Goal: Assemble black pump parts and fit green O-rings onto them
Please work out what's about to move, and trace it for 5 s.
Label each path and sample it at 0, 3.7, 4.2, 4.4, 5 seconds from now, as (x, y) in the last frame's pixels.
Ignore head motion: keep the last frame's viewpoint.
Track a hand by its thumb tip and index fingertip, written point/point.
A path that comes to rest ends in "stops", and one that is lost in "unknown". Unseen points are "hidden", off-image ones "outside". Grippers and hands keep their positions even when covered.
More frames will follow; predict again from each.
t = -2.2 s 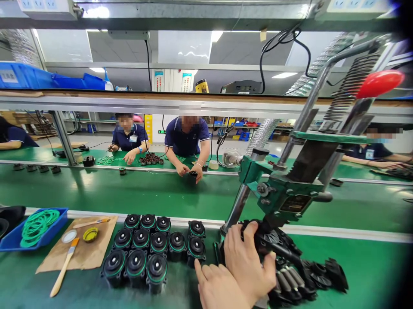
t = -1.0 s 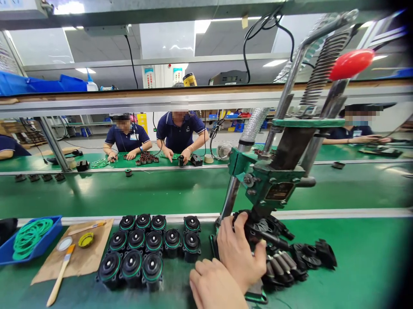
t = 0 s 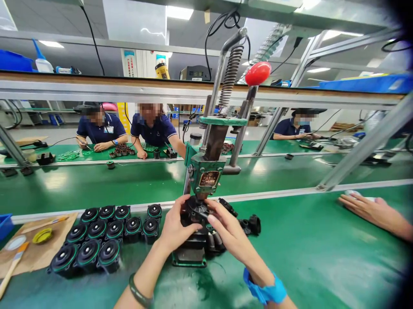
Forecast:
press lever with red knob: (246, 112) hidden hidden hidden (284, 136)

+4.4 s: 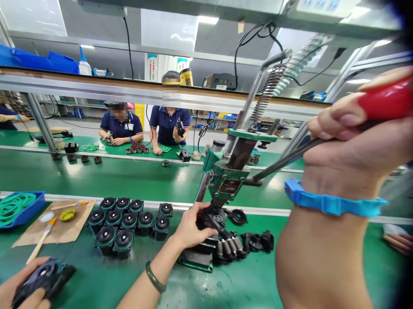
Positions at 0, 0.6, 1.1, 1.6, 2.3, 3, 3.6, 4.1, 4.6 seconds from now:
black pump assembly with spout: (212, 221) (212, 220) (207, 233) (205, 298) outside outside outside outside outside
press lever with red knob: hidden (319, 152) (271, 131) stops
left hand: (216, 233)/(209, 207) (214, 232)/(209, 207) (213, 251)/(204, 216) outside/(195, 274) outside outside/(207, 306) (172, 282)/outside (180, 298)/outside outside

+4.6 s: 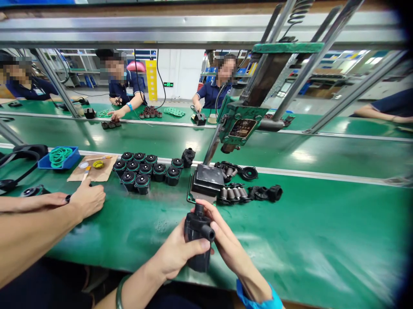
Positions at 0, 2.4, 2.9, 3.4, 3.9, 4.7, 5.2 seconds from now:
black pump assembly with spout: (199, 239) (220, 160) (219, 160) (207, 168) (201, 194) (206, 207) (207, 212)
press lever with red knob: (311, 65) hidden hidden (329, 38) stops
left hand: (212, 245)/(205, 224) (220, 174)/(213, 154) (220, 173)/(212, 155) (201, 172)/(203, 174) (190, 190)/(201, 197) (217, 239)/(214, 219) (218, 224)/(216, 214)

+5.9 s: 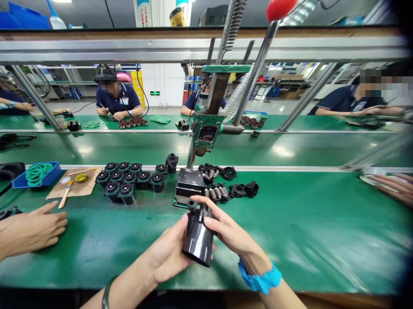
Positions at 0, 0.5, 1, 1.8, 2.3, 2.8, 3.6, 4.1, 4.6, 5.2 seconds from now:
black pump assembly with spout: (199, 234) (309, 213) (338, 200) hidden hidden hidden hidden hidden hidden hidden
black pump cover with spout: (252, 189) (252, 189) (252, 189) (252, 189) (270, 205) (256, 222) (242, 225) (234, 228) stops
black pump body with green O-ring: (157, 181) (157, 181) (157, 181) (157, 181) (157, 181) (157, 181) (159, 198) (164, 219) (158, 185) (154, 165)
left hand: (190, 213)/(207, 225) (169, 230)/(160, 232) (148, 204)/(150, 195) (140, 205)/(137, 195) (145, 208)/(145, 199) (153, 187)/(159, 165) (160, 205)/(159, 176) (165, 232)/(160, 198) (153, 178)/(148, 160) (142, 153)/(142, 141)
right hand: (204, 219)/(192, 199) (295, 204)/(306, 197) (268, 185)/(264, 185) (217, 174)/(213, 175) (262, 206)/(268, 203) (256, 222)/(255, 215) unknown

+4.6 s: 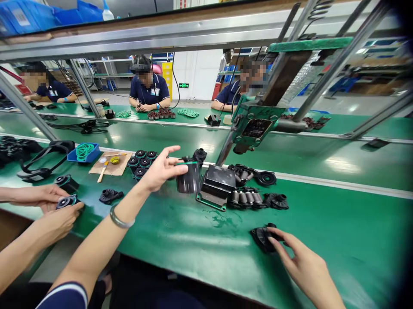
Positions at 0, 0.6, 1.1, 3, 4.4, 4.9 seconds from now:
black pump cover with spout: (264, 238) (266, 240) (267, 240) hidden (209, 203) (221, 223)
black pump body with green O-ring: (188, 176) (192, 156) (197, 179) (210, 199) (196, 211) (197, 211)
left hand: (188, 168)/(180, 149) (187, 139)/(182, 128) (196, 164)/(185, 138) (210, 209)/(199, 162) (198, 232)/(200, 196) (200, 232)/(198, 195)

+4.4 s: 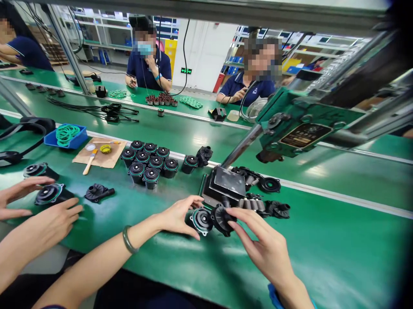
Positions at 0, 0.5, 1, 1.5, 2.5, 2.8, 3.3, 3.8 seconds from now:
black pump cover with spout: (223, 219) (229, 237) (227, 223) (206, 217) (205, 218) (203, 197) (203, 197) (213, 223)
left hand: (202, 244)/(205, 201) (202, 243)/(203, 200) (205, 240)/(201, 211) (204, 240)/(201, 211) (196, 233)/(200, 214) (200, 221)/(196, 196) (194, 208)/(211, 212) (199, 235)/(210, 219)
right hand: (233, 222)/(227, 214) (237, 241)/(231, 233) (236, 228)/(236, 219) (210, 221)/(207, 213) (211, 222)/(204, 212) (233, 229)/(228, 197) (239, 242)/(234, 196) (219, 220)/(213, 208)

